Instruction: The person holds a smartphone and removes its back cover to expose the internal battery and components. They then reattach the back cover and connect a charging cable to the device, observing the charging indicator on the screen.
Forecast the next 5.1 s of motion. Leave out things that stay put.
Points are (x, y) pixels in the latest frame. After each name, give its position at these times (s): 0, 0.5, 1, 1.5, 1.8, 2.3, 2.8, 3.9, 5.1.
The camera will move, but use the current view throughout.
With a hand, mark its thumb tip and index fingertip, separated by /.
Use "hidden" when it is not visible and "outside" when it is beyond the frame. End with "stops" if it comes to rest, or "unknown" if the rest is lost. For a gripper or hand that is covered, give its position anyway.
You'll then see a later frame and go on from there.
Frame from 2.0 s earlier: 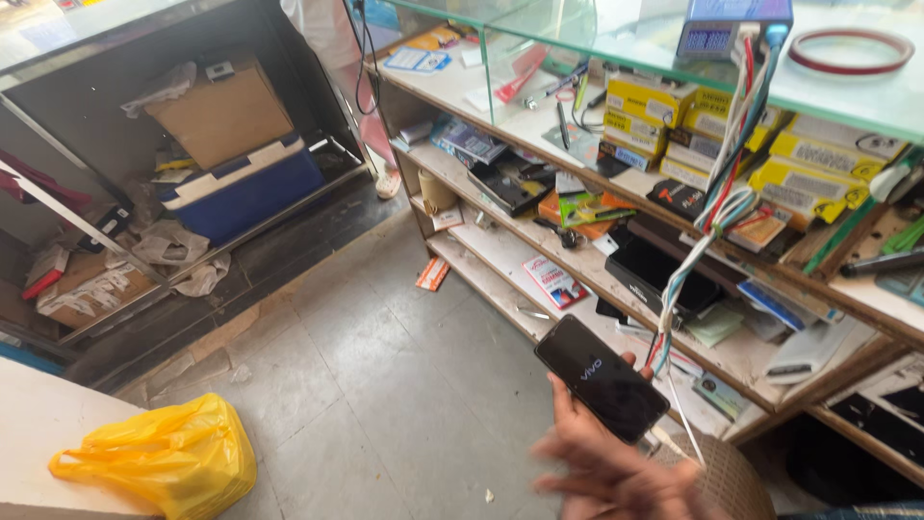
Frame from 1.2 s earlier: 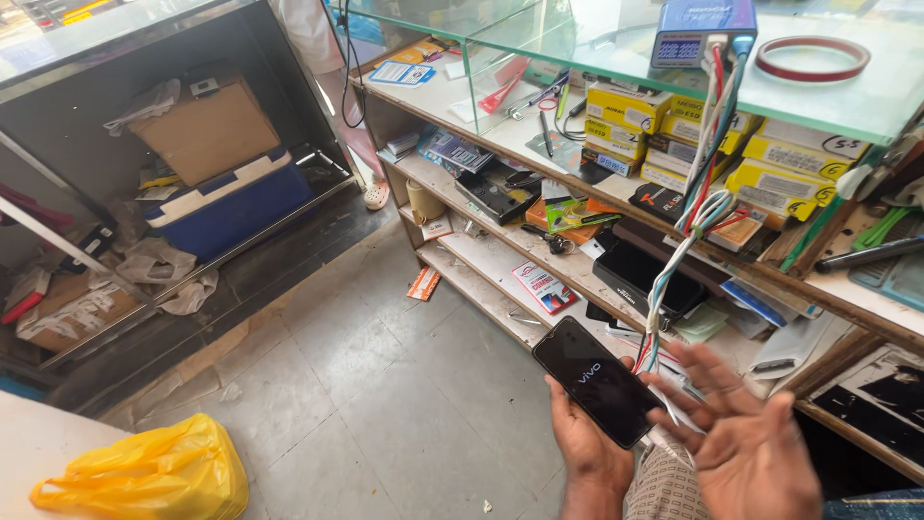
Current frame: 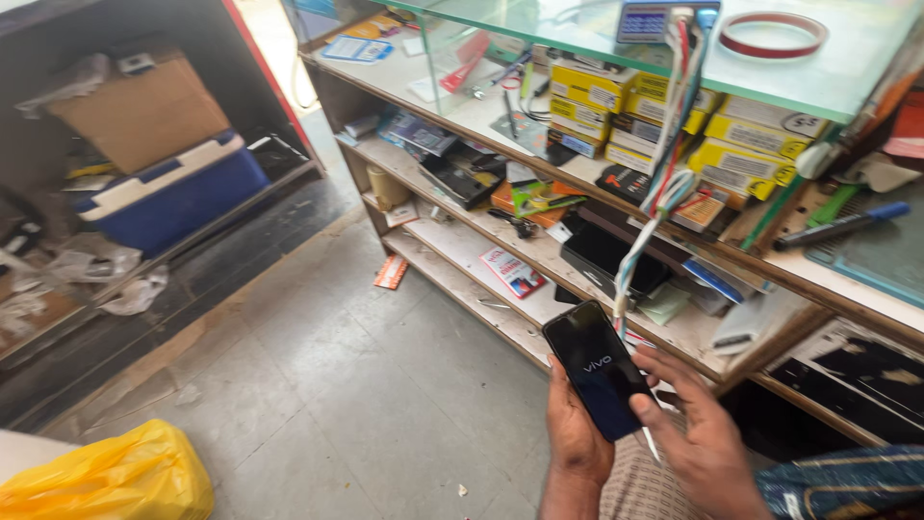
left hand: (547, 362)/(587, 335) (548, 361)/(598, 343) (551, 358)/(594, 341) (550, 358)/(589, 339) (551, 356)/(597, 342) (551, 357)/(596, 344) (552, 357)/(598, 346) (553, 357)/(612, 341) (556, 357)/(609, 340)
right hand: (636, 402)/(635, 361) (626, 402)/(634, 350) (627, 406)/(636, 356) (617, 418)/(625, 365) (618, 421)/(617, 403) (625, 417)/(648, 422) (621, 419)/(640, 421) (799, 353)/(854, 307) (810, 345)/(858, 306)

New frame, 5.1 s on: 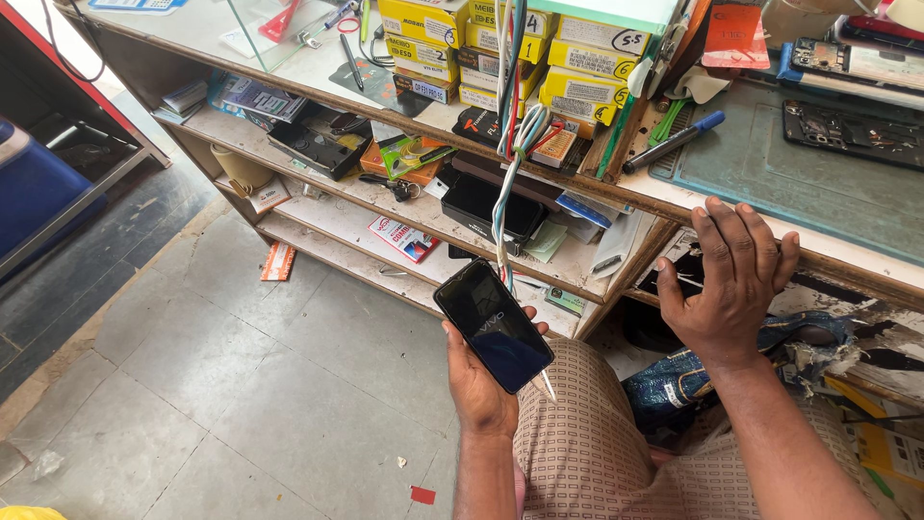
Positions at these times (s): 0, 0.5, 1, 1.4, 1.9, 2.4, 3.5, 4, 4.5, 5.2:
right hand: (664, 258)/(696, 215) (663, 258)/(695, 215) (665, 262)/(695, 215) (664, 258)/(695, 216) (666, 258)/(696, 217) (661, 262)/(696, 219) (479, 246)/(507, 186) (476, 247)/(510, 181) stops

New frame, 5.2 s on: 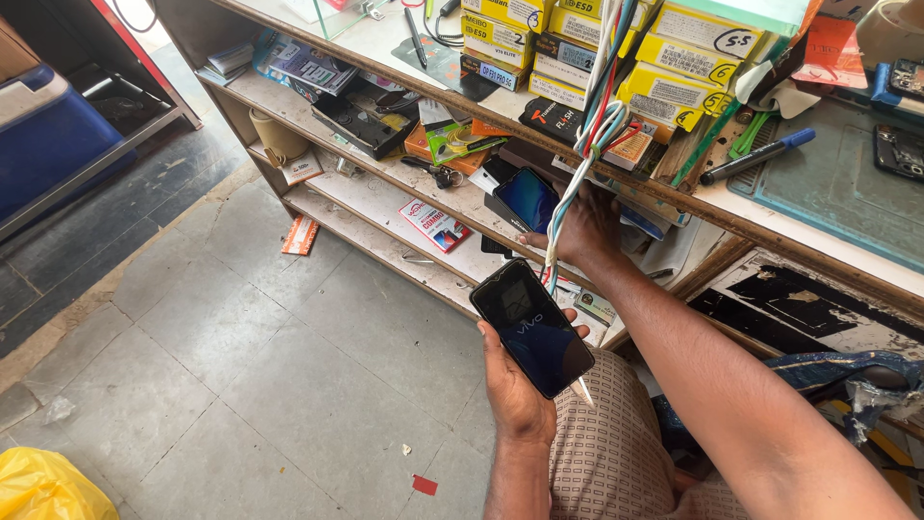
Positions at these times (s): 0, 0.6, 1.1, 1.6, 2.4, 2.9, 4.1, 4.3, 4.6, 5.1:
black Vivo smartphone: (531, 328) (528, 329) (529, 329) (545, 334) (560, 337) (559, 339) (588, 348) (587, 348) (586, 348) (577, 344)
left hand: (479, 327)/(535, 298) (475, 329)/(530, 297) (476, 327)/(532, 296) (491, 327)/(552, 301) (509, 321)/(571, 310) (509, 322)/(571, 311) (544, 326)/(575, 311) (542, 326)/(571, 310) (542, 327)/(567, 307) (530, 325)/(557, 314)
right hand: (520, 246)/(565, 184) (523, 244)/(566, 186) (534, 224)/(573, 183) (618, 319)/(615, 297) (621, 363)/(609, 348) (600, 381)/(576, 363) (623, 332)/(625, 286) (622, 333)/(623, 288) (621, 335)/(619, 289) (609, 344)/(607, 300)

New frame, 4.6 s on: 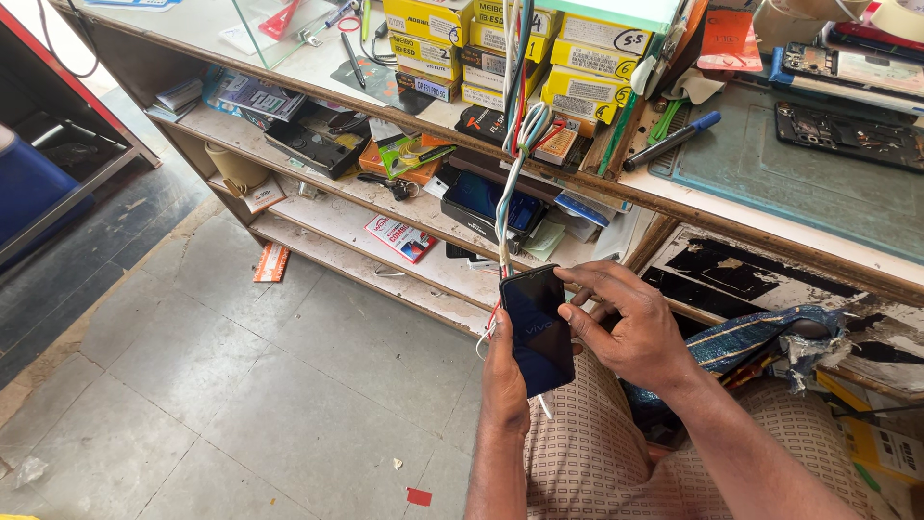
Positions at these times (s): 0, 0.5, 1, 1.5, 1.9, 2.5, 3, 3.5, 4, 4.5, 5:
black Vivo smartphone: (537, 331) (529, 328) stops
left hand: (495, 316)/(521, 296) (485, 316)/(514, 304) (472, 316)/(516, 302) (470, 317)/(509, 301) (469, 317)/(506, 301) (470, 317)/(511, 300) stops
right hand: (563, 313)/(557, 271) (554, 323)/(548, 282) (539, 347)/(536, 319) (537, 357)/(553, 351) (533, 350)/(558, 347) (540, 342)/(559, 344) (539, 346)/(558, 342) (543, 334)/(554, 324) (539, 336)/(565, 333) (537, 347)/(560, 339) (544, 341)/(564, 339)

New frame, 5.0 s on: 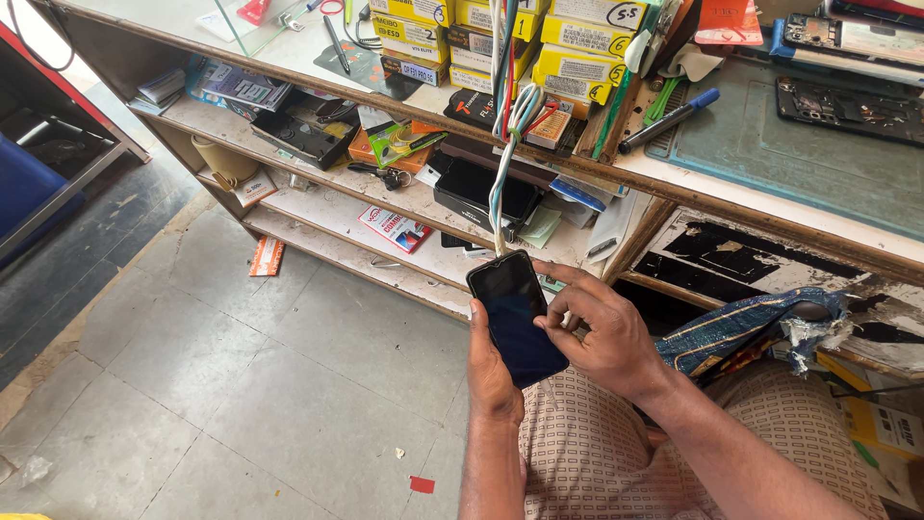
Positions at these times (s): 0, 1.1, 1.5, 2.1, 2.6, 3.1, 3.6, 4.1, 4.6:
black Vivo smartphone: (517, 319) (515, 319) (514, 319) (515, 318) (519, 310) (526, 302) (529, 313) stops
left hand: (470, 305)/(502, 285) (466, 303)/(506, 286) (466, 302)/(505, 285) (467, 304)/(504, 288) (482, 303)/(513, 290) (581, 338)/(524, 280) (573, 333)/(539, 291) stops
right hand: (538, 329)/(558, 326) (539, 332)/(544, 324) (537, 328)/(538, 319) (545, 320)/(540, 297) (539, 320)/(545, 309) (555, 304)/(550, 296) (558, 306)/(549, 306) stops

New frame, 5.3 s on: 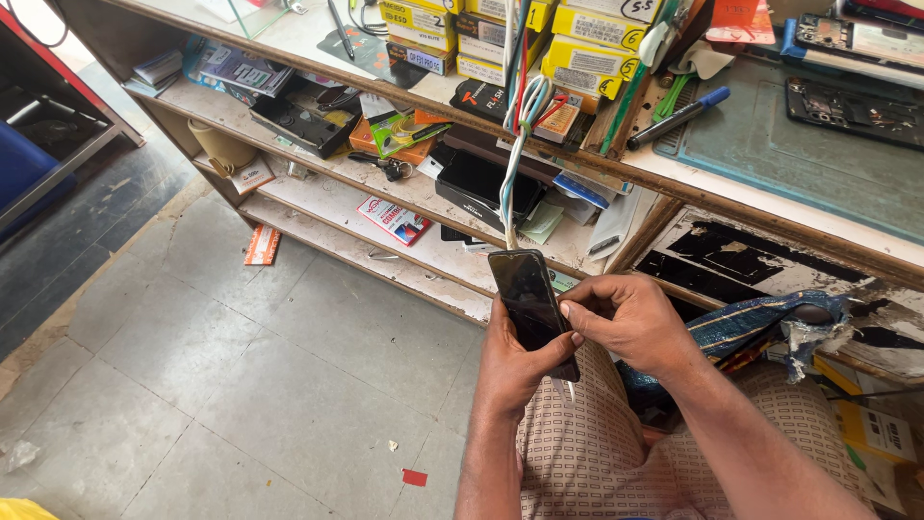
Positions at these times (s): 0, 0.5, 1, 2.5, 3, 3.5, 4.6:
left hand: (578, 337)/(541, 290) (577, 338)/(545, 292) (577, 343)/(543, 290) (576, 356)/(544, 289) (578, 361)/(544, 285) (578, 357)/(546, 290) (575, 348)/(544, 292)
right hand: (565, 308)/(559, 309) (566, 312)/(561, 316) (566, 314)/(562, 317) (563, 326)/(560, 330) (565, 328)/(561, 330) (564, 327)/(560, 331) (568, 320)/(564, 321)

